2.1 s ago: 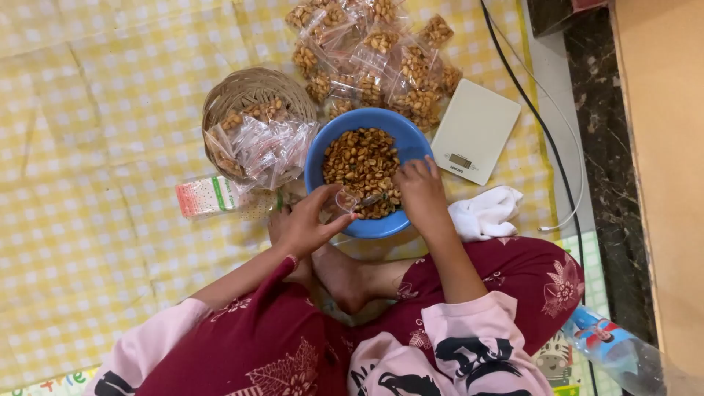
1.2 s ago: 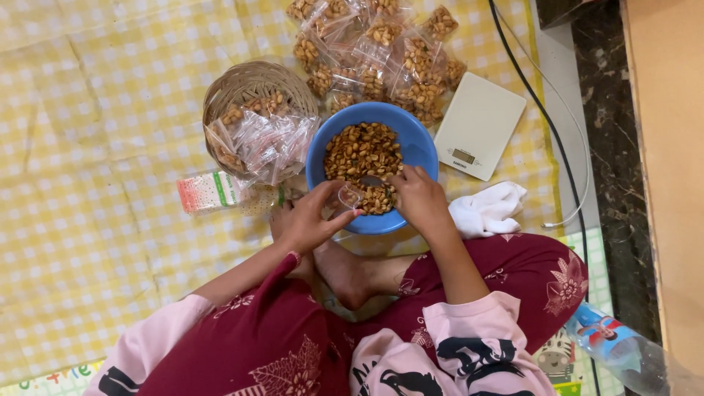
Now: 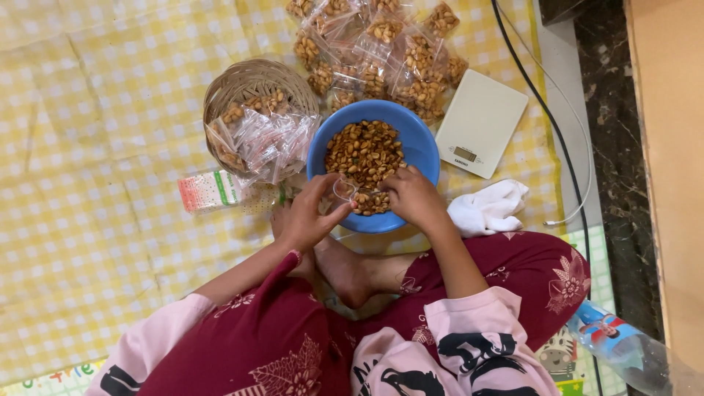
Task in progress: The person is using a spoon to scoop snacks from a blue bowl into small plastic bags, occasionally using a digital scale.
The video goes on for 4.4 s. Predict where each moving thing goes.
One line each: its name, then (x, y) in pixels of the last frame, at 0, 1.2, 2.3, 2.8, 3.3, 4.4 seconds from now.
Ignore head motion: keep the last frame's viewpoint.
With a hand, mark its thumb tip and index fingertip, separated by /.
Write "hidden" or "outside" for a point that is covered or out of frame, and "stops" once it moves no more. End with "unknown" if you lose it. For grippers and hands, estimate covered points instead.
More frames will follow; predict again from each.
metal spoon: (374, 191) (403, 186) (396, 181) (382, 184) (389, 178) (386, 176)
right hand: (394, 190)/(385, 192) (419, 192)/(414, 188) (410, 185)/(410, 183) (394, 189)/(394, 185) (401, 185)/(402, 182) (399, 181)/(397, 179)

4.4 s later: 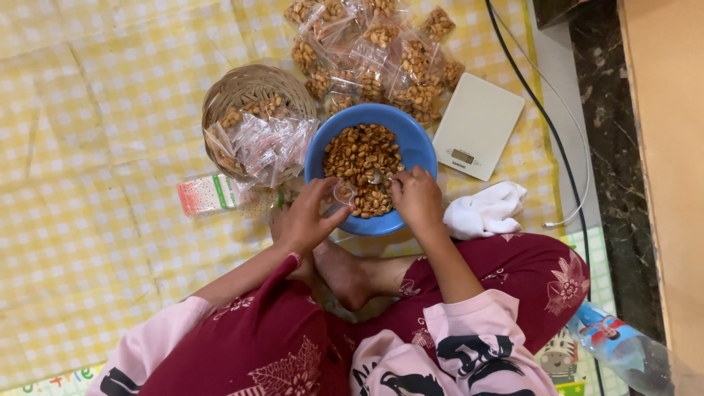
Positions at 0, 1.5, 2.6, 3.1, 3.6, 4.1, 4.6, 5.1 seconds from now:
metal spoon: (384, 178) (379, 179) (371, 192) (361, 201) (361, 199) (416, 189) (415, 190) (429, 189)
small clear zip bag: (343, 194) (341, 193) (345, 194) (345, 195) (343, 195) (335, 165) (352, 187) (357, 198)
left hand: (352, 210)/(340, 183) (349, 208)/(336, 182) (352, 212)/(339, 184) (352, 211)/(340, 183) (351, 210)/(339, 183) (325, 169)/(317, 144) (344, 203)/(349, 162) (350, 212)/(362, 179)
right hand: (398, 183)/(396, 181) (388, 186)/(389, 183) (389, 201)/(386, 196) (380, 211)/(375, 209) (382, 211)/(379, 210) (436, 192)/(427, 186) (432, 186)/(437, 187) (366, 220)/(375, 172)

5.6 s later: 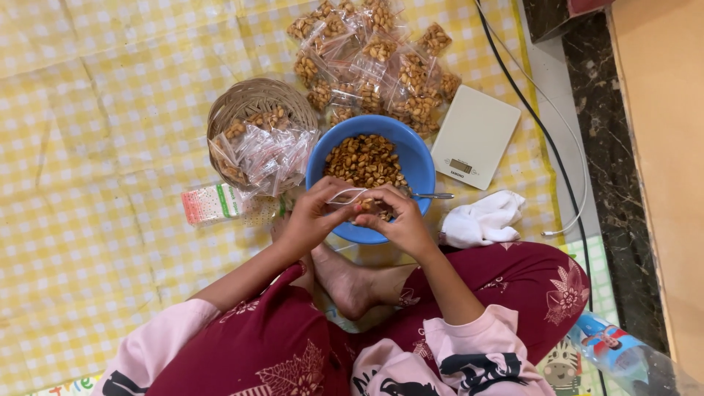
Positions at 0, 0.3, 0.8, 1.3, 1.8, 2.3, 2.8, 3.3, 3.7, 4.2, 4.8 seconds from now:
small clear zip bag: (356, 204) (358, 205) (357, 222) (420, 201) (499, 141) (484, 130) (484, 130) (484, 130) (484, 130) (484, 130) (492, 133)
left hand: (357, 208)/(358, 194) (354, 204)/(359, 196) (356, 220)/(361, 214) (353, 236)/(353, 221) (325, 249)/(323, 246) (331, 254)/(325, 249) (323, 249)/(321, 244) (324, 249)/(322, 245) (332, 253)/(323, 248) (321, 254)/(323, 248) (334, 255)/(331, 251)
right hand: (355, 222)/(360, 197) (357, 210)/(360, 195) (378, 222)/(373, 211) (441, 215)/(437, 211) (517, 145)/(522, 142) (479, 158)/(482, 155) (496, 170)/(503, 162) (510, 188)/(508, 192) (481, 197)/(479, 183) (482, 195)/(480, 169) (502, 140)/(507, 137)

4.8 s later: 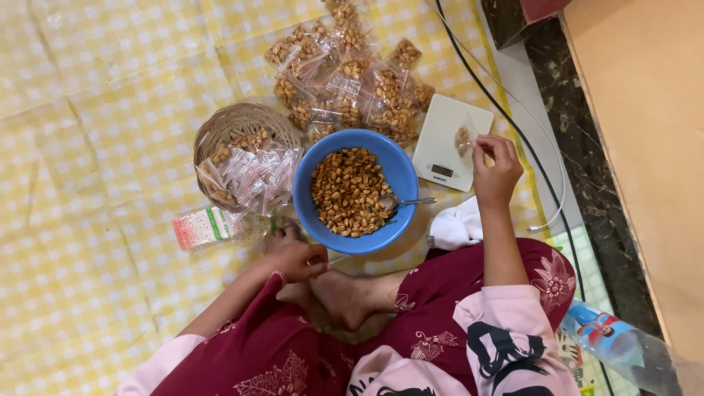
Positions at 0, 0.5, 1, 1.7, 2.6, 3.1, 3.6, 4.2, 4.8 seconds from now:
small clear zip bag: (465, 137) (362, 226) (358, 224) (362, 231) (364, 233) (366, 232) (359, 232) (361, 223) (401, 169)
left hand: (325, 267)/(322, 264) (359, 233)/(360, 224) (352, 217)/(355, 224) (352, 222)/(353, 230) (350, 223)/(356, 232) (353, 220)/(360, 230) (354, 229)/(359, 217) (348, 219)/(349, 219) (319, 209)/(316, 215)
right hand: (474, 143)/(478, 141) (380, 211)/(389, 192) (359, 220)/(361, 212) (355, 221)/(354, 214) (358, 221)/(358, 220) (371, 209)/(371, 208) (372, 215)/(371, 211) (380, 209)/(380, 208) (421, 165)/(422, 164)

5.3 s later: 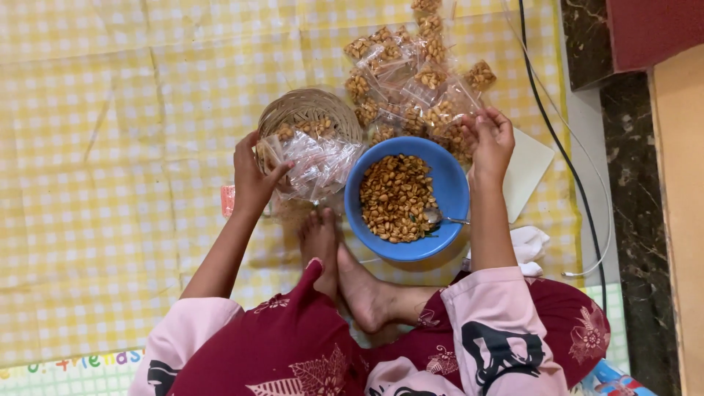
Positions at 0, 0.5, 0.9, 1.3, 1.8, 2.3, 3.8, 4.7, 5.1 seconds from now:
metal spoon: (449, 219) (449, 219) (449, 219) (449, 219) (449, 219) (449, 219) (400, 192) (402, 213) (436, 186)
small clear zip bag: (272, 153) (273, 153) (272, 157) (323, 189) (380, 238) (380, 248) (378, 261) stops
left hand: (295, 164)/(256, 134) (293, 178)/(261, 133) (287, 175)/(261, 145) (346, 196)/(331, 169) (376, 248)/(384, 221) (374, 268)/(386, 238) (375, 283)/(388, 255) stops
right hand: (481, 118)/(490, 111) (467, 170)/(478, 154) (473, 207)/(484, 191) (412, 227)/(412, 218) (382, 251)/(382, 243) (389, 256)/(388, 251) (416, 199)/(406, 196) (416, 214)/(403, 210) (446, 195)/(444, 190)

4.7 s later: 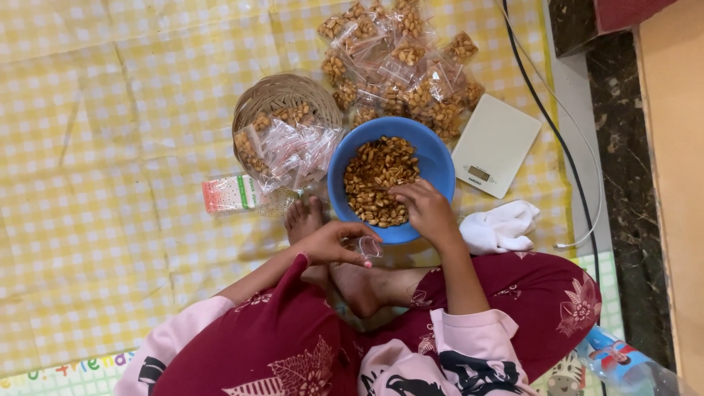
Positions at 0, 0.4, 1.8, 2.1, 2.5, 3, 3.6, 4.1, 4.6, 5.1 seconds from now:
metal spoon: (391, 194) (423, 164) (391, 169) (390, 180) (401, 200) (406, 181) (403, 177) (401, 180) (408, 181) (406, 188)
right hand: (405, 194)/(392, 191) (435, 173)/(432, 167) (405, 172)/(394, 167) (404, 185)/(394, 182) (425, 201)/(414, 200) (427, 189)/(417, 187) (417, 180)/(413, 179) (415, 179)/(404, 177) (415, 179)/(415, 180) (415, 181)/(410, 181)

